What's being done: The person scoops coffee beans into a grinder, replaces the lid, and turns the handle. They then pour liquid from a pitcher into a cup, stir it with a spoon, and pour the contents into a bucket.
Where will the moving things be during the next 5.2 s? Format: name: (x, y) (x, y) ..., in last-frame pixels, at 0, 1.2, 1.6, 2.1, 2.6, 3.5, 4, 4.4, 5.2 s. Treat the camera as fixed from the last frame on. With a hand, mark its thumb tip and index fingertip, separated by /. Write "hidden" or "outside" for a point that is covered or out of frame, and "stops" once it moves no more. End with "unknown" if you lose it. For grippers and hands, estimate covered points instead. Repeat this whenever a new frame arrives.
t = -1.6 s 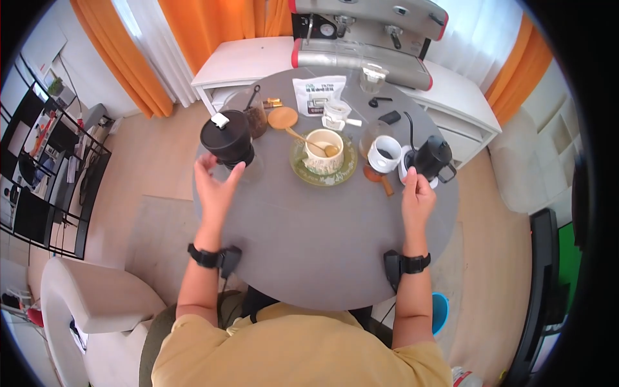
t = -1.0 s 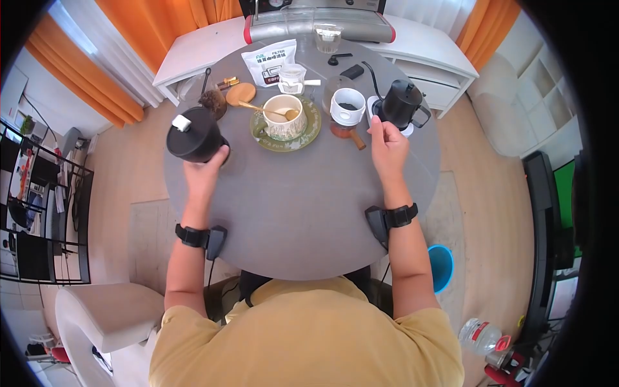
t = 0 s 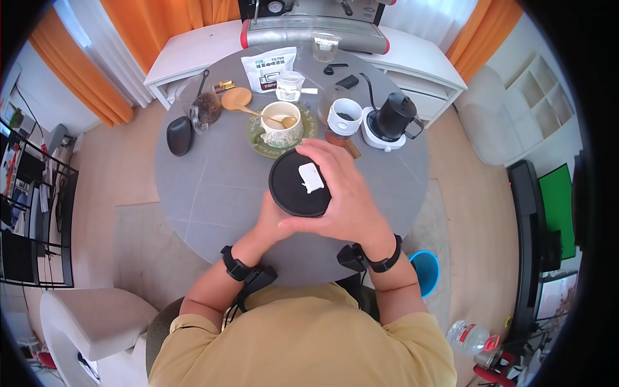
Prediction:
black manual coffee grinder: (298, 189) (293, 188) (292, 188) (297, 190) (301, 190) (297, 188) (299, 188) (305, 187) (312, 187)
round black grinder lid: (301, 181) (295, 182) (295, 182) (300, 185) (302, 185) (304, 180) (306, 179) (370, 116) (366, 179)
small white and black grinder knob: (310, 177) (315, 179) (314, 180) (378, 147) (392, 175) stops
left hand: (318, 206)/(306, 167) (323, 213)/(314, 178) (321, 213)/(311, 180) (315, 218)/(307, 183) (314, 218)/(305, 183) (316, 210)/(306, 170) (317, 209)/(309, 169) (320, 214)/(311, 177) (320, 216)/(306, 171)
right hand: (288, 222)/(303, 150) (297, 182)/(305, 166) (297, 186)/(307, 169) (353, 145)/(363, 134) (385, 178)/(392, 171) (289, 216)/(295, 161) (296, 211)/(294, 166) (358, 161)/(357, 109) (350, 228)/(355, 201)

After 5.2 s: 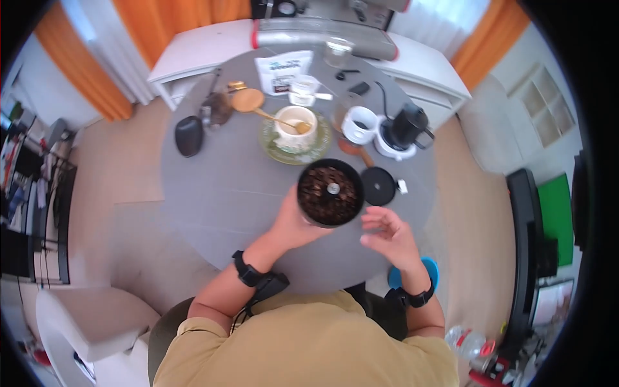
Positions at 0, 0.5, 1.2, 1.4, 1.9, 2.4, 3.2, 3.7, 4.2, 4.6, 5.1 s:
black manual coffee grinder: (330, 195) (327, 194) (331, 192) (330, 192) (332, 195) (332, 197) (343, 189) stops
black oval bean tray: (189, 136) (189, 136) (191, 139) (205, 155) (243, 204) stops
glass cup of coffee beans: (217, 107) (217, 107) (217, 107) (217, 107) (217, 107) (217, 105) (169, 170) (244, 253) (272, 255) (270, 248) (250, 246)
black measuring scoop: (214, 84) (214, 84) (214, 84) (214, 84) (214, 84) (214, 84) (154, 147) (249, 258) (273, 254) (273, 269) (276, 253)
left hand: (337, 225)/(324, 179) (252, 178)/(236, 161) (192, 128)/(192, 114) (191, 152)/(188, 142) (227, 204)/(223, 199) (220, 108)/(219, 117) (148, 199)/(133, 220) (229, 288)/(193, 295) (248, 284)/(214, 289) (244, 279)/(210, 283) (233, 278)/(197, 281)
right hand: (365, 237)/(369, 209) (308, 230)/(317, 184) (304, 222)/(324, 183) (306, 221)/(327, 181) (307, 225)/(325, 184) (309, 227)/(327, 184) (374, 225)/(398, 181) (293, 279)/(292, 239) (289, 262)/(284, 246) (305, 271)/(295, 264) (315, 248)/(305, 244)

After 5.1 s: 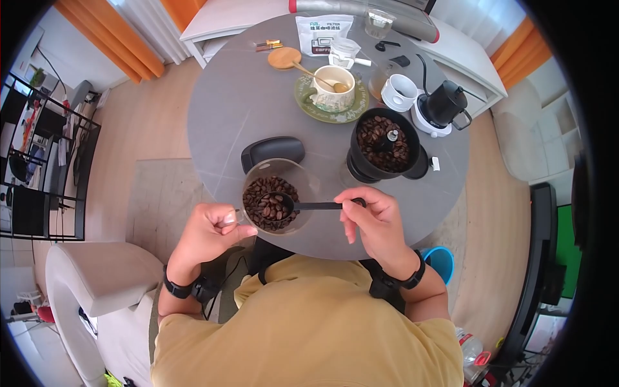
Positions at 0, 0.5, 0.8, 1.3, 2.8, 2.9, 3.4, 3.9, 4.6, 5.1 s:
black oval bean tray: (273, 153) (273, 153) (273, 153) (273, 153) (273, 153) (273, 153) (276, 157) (286, 123) (340, 119) (329, 77)
glass cup of coffee beans: (276, 197) (219, 193) (205, 164) (206, 145) (234, 87) stops
black measuring scoop: (305, 205) (299, 164) (288, 159) (279, 138) (229, 80) stops
left hand: (253, 231)/(214, 230) (208, 228)/(175, 235) (197, 198)/(169, 212) (200, 177)/(177, 194) (227, 99)/(218, 107) (217, 103)/(202, 107) (276, 183)/(265, 138) (281, 157)/(274, 101) (310, 152)/(336, 81) (314, 115)/(308, 43)
right hand: (347, 206)/(336, 200) (332, 182)/(327, 171) (310, 176)/(307, 166) (310, 177)/(301, 164) (352, 183)/(368, 138) (352, 180)/(370, 137) (354, 180)/(376, 135) stops

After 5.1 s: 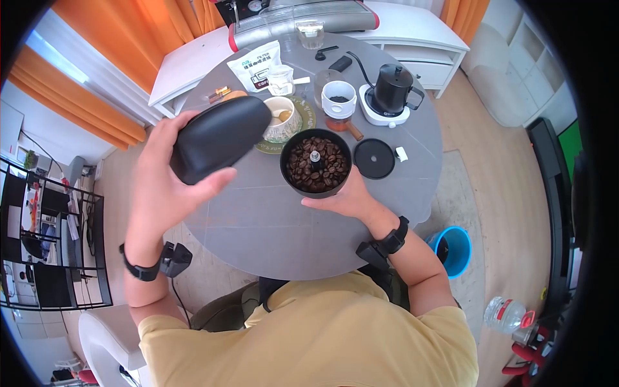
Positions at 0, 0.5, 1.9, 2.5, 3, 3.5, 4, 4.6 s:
black manual coffee grinder: (315, 164) (315, 164) (307, 168) (303, 171) (302, 171) (300, 173) (309, 170) (302, 173)
round black grinder lid: (373, 158) (373, 158) (371, 163) (300, 160) (298, 161) (299, 162) (315, 163) (314, 163)
small white and black grinder knob: (401, 154) (401, 154) (401, 154) (401, 154) (401, 154) (401, 154) (401, 154) (319, 146)
black oval bean tray: (221, 138) (219, 178) (213, 179) stops
left hand: (223, 172)/(198, 116) (225, 192)/(201, 172) (328, 200)/(317, 154) (327, 201)/(315, 146) (326, 201)/(319, 150) (326, 200)/(320, 148) (328, 199)/(323, 162) (325, 199)/(319, 154)
right hand: (306, 203)/(315, 151) (305, 203)/(313, 151) (374, 184)/(366, 138) (305, 202)/(325, 147) (307, 199)/(312, 152) (308, 203)/(298, 150) (400, 136)/(410, 128) (322, 160)/(311, 139)

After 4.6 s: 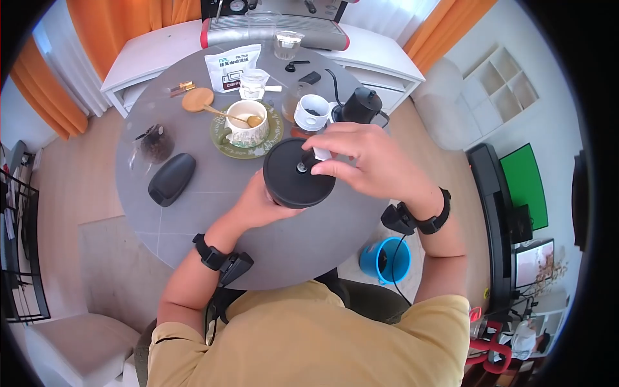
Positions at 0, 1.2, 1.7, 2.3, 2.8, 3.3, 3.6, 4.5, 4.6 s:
black manual coffee grinder: (295, 180) (293, 189) (276, 179) (280, 190) (283, 190) (276, 179) (276, 182) (279, 183) (282, 186)
round black grinder lid: (300, 171) (304, 184) (299, 176) (306, 192) (304, 189) (297, 175) (289, 177) (301, 183) (304, 187)
small white and black grinder knob: (318, 155) (316, 175) (320, 169) (324, 187) (322, 187) (309, 170) (306, 175) (323, 174) (322, 185)
left hand: (304, 208)/(300, 163) (297, 219)/(296, 173) (282, 194)/(266, 159) (275, 197)/(274, 170) (284, 205)/(276, 173) (280, 193)/(265, 162) (287, 204)/(274, 165) (278, 197)/(269, 168) (279, 198)/(272, 168)
right hand: (321, 169)/(312, 148) (324, 188)/(331, 161) (308, 185)/(338, 203) (313, 203)/(341, 203) (326, 203)/(335, 163) (305, 167)/(324, 201) (323, 201)/(333, 163) (322, 199)/(349, 176) (328, 203)/(341, 172)

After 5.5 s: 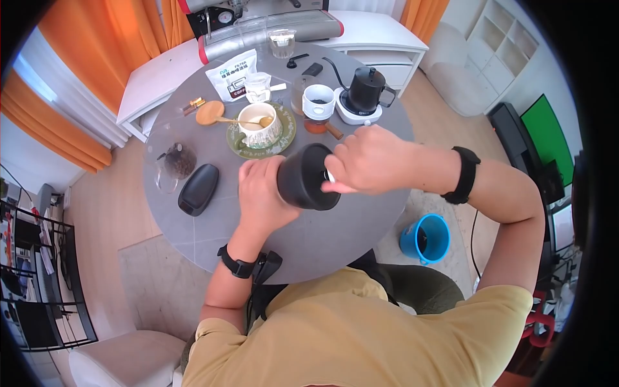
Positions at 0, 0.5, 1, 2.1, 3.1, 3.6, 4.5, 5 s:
black manual coffee grinder: (300, 179) (298, 175) (294, 174) (290, 170) (285, 167) (296, 175) (233, 165) (242, 178)
round black grinder lid: (320, 176) (319, 172) (316, 170) (314, 164) (309, 161) (319, 170) (196, 152) (200, 173)
small white and black grinder knob: (331, 175) (336, 158) (335, 164) (326, 157) (323, 154) (327, 157) (178, 139) (179, 169)
left hand: (302, 189)/(287, 163) (303, 190)/(287, 161) (296, 188)/(282, 161) (289, 181)/(271, 155) (288, 179)/(270, 154) (299, 186)/(284, 158) (257, 177)/(245, 143) (266, 200)/(251, 147)
right hand: (332, 188)/(349, 164) (335, 170)/(362, 152) (330, 185)/(361, 175) (315, 141)/(347, 166) (314, 163)/(345, 169) (322, 175)/(346, 163) (333, 152)/(339, 195) (299, 149)/(263, 181)

